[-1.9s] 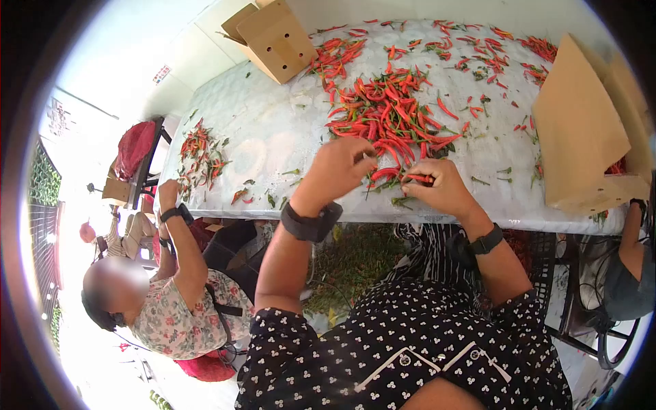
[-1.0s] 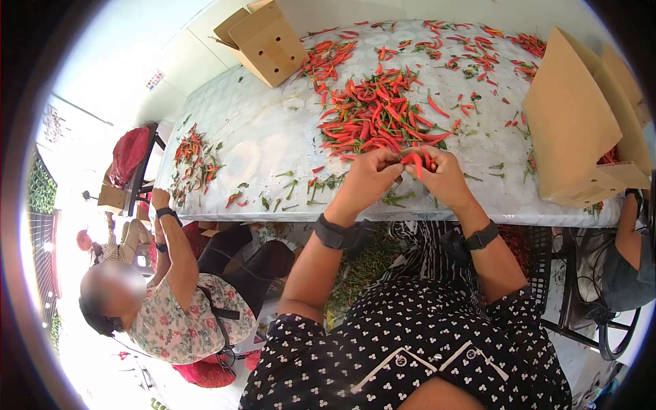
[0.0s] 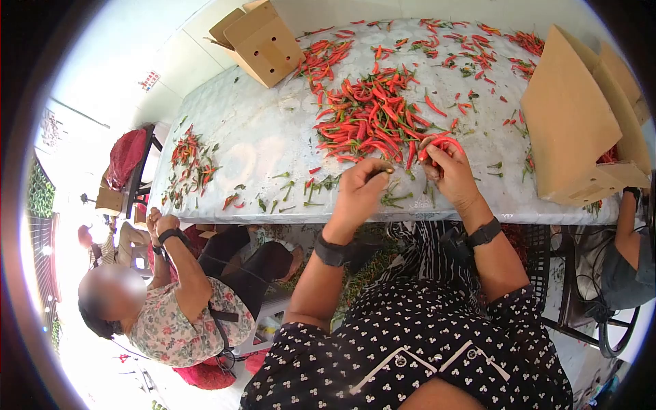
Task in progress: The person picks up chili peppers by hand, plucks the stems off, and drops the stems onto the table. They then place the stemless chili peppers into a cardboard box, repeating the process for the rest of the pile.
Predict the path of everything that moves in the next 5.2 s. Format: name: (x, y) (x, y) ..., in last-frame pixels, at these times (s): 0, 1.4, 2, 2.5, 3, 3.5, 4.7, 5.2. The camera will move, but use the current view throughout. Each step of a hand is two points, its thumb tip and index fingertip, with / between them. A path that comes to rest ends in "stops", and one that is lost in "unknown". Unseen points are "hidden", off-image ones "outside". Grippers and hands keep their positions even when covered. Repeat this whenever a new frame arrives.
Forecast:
handful of red chili peppers: (439, 147) (437, 159) (436, 164) (444, 154) (439, 159) (432, 169) stops
red chili pepper: (411, 155) (411, 155) (411, 155) (411, 155) (409, 152) (408, 185) hidden hidden
left hand: (384, 176)/(388, 172) (346, 179)/(344, 171) (402, 178)/(401, 174) (410, 183)/(411, 166) (406, 191)/(405, 168) (400, 166)/(398, 158) (369, 178)/(365, 162) (333, 192)/(331, 187)
right hand: (429, 147)/(422, 149) (428, 144)/(425, 157) (408, 169)/(407, 165) (445, 138)/(437, 143) (421, 151)/(419, 149) (407, 170)/(404, 170) (416, 161)/(409, 162) (422, 155)/(417, 163)

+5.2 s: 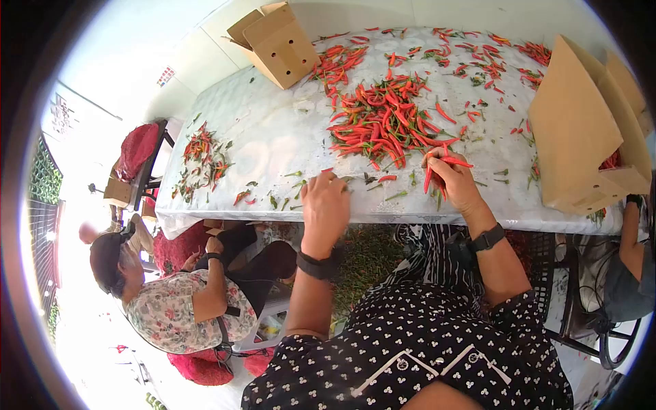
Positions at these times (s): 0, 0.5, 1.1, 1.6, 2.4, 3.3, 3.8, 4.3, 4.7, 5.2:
handful of red chili peppers: (439, 169) (444, 167) (445, 165) (442, 169) (443, 167) (447, 165) (446, 164) (446, 162) stops
red chili pepper: hidden hidden (395, 153) (412, 183) (418, 184) (424, 182) (424, 184) (426, 184) (426, 184) (436, 179)
red chili pepper: hidden hidden hidden hidden hidden (368, 131) (425, 155) (428, 159) (428, 158) hidden
left hand: (345, 190)/(342, 186) (379, 157)/(385, 149) (399, 162)/(390, 167) (405, 172)/(404, 166) (385, 170)/(380, 167) (376, 136)/(376, 130) (410, 165)/(411, 143) (415, 181)/(411, 178) (415, 179)/(411, 177) (413, 205)/(409, 206)
right hand: (432, 158)/(427, 165) (433, 157)/(428, 162) (428, 163)/(430, 164) (421, 172)/(418, 165) (423, 168)/(425, 173) (431, 158)/(432, 164) (427, 162)/(426, 154) (427, 165)/(425, 157) (429, 161)/(427, 154) (439, 152)/(435, 154)

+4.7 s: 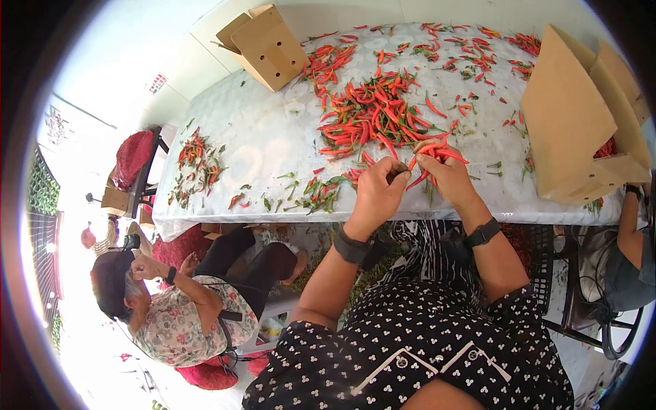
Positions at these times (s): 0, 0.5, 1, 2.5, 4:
handful of red chili peppers: (437, 156) (439, 154) (438, 154) (410, 203) hidden
left hand: (406, 176)/(402, 174) (404, 203)/(401, 203) (361, 178)/(358, 168) (386, 209)/(382, 202) (340, 169)/(335, 166)
right hand: (420, 157)/(418, 150) (429, 148)/(425, 150) (425, 150)/(424, 152) (396, 202)/(396, 200) (467, 117)/(465, 103)

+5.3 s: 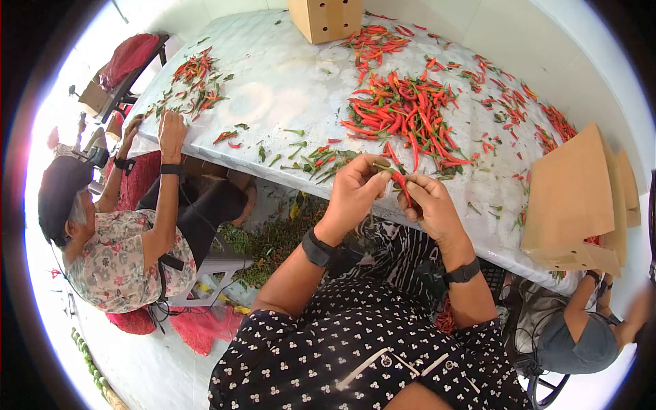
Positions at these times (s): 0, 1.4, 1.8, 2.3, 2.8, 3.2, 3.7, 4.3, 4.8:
handful of red chili peppers: hidden hidden hidden hidden (473, 199) (422, 196) (442, 187) (443, 196) (444, 199)
red chili pepper: hidden hidden hidden hidden (407, 181) (414, 191) (439, 180) hidden hidden
red chili pepper: hidden hidden hidden hidden hidden hidden (398, 180) (376, 174) (376, 173)
left hand: (386, 174)/(387, 169) (381, 170)/(388, 162) (394, 165)/(402, 158) (391, 168)/(390, 166) (401, 165)/(405, 167) (404, 182)/(402, 182) (390, 173)/(388, 167) (360, 157)/(359, 150) (370, 177)/(375, 166)
right hand: (409, 182)/(397, 184) (639, 305)/(636, 298) unknown

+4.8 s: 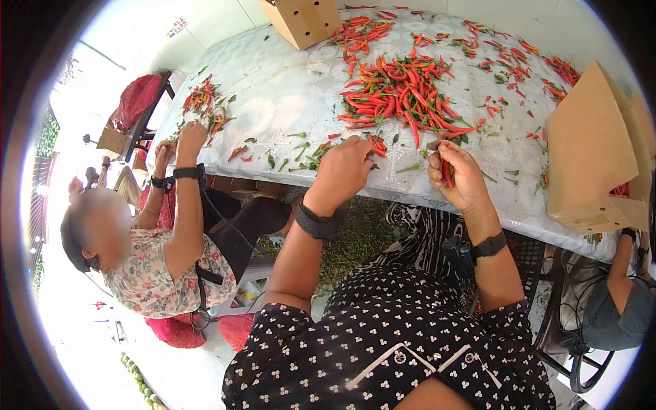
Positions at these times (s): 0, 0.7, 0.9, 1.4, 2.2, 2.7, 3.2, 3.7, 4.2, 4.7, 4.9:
red chili pepper: (373, 157) (375, 155) (375, 156) (432, 150) hidden hidden hidden hidden hidden hidden hidden
red chili pepper: hidden hidden hidden hidden hidden hidden hidden (413, 133) (430, 142) (435, 155) hidden
left hand: (369, 162)/(372, 150) (371, 157)/(372, 146) (369, 156)/(370, 146) (416, 155)/(419, 145) (349, 140)/(345, 136) (359, 154)/(357, 146) (367, 149)/(372, 137) (395, 132)/(397, 125) (418, 160)/(409, 168) (418, 138)/(410, 139) (430, 159)/(425, 154)
right hand: (442, 147)/(436, 148) (442, 147)/(438, 150) (441, 148)/(437, 150) (430, 153)/(430, 150) (445, 146)/(442, 153) stops

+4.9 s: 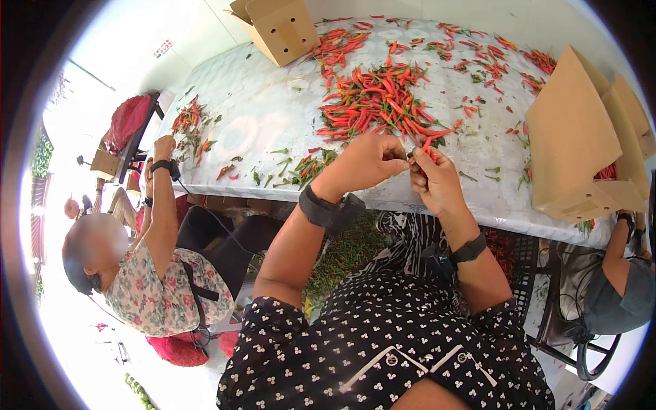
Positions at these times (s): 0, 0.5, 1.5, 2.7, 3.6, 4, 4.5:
handful of red chili peppers: (428, 166) (424, 169) (427, 173) (410, 170) (424, 178) (422, 177) (421, 184)
red chili pepper: (426, 147) (388, 51) hidden hidden hidden hidden hidden
red chili pepper: hidden hidden hidden hidden (376, 143) (400, 161) (409, 169)
left hand: (404, 165)/(400, 160) (364, 82)/(359, 73) (380, 135)/(385, 124) (390, 155)/(385, 162) (362, 146)/(354, 142) (389, 168)/(385, 164) (398, 183)/(396, 180)
right hand: (417, 149)/(415, 158) (422, 151)/(416, 157) (427, 149)/(421, 154) (393, 173)/(391, 169) (424, 149)/(419, 152) (405, 158)/(405, 154) (416, 153)/(414, 159)

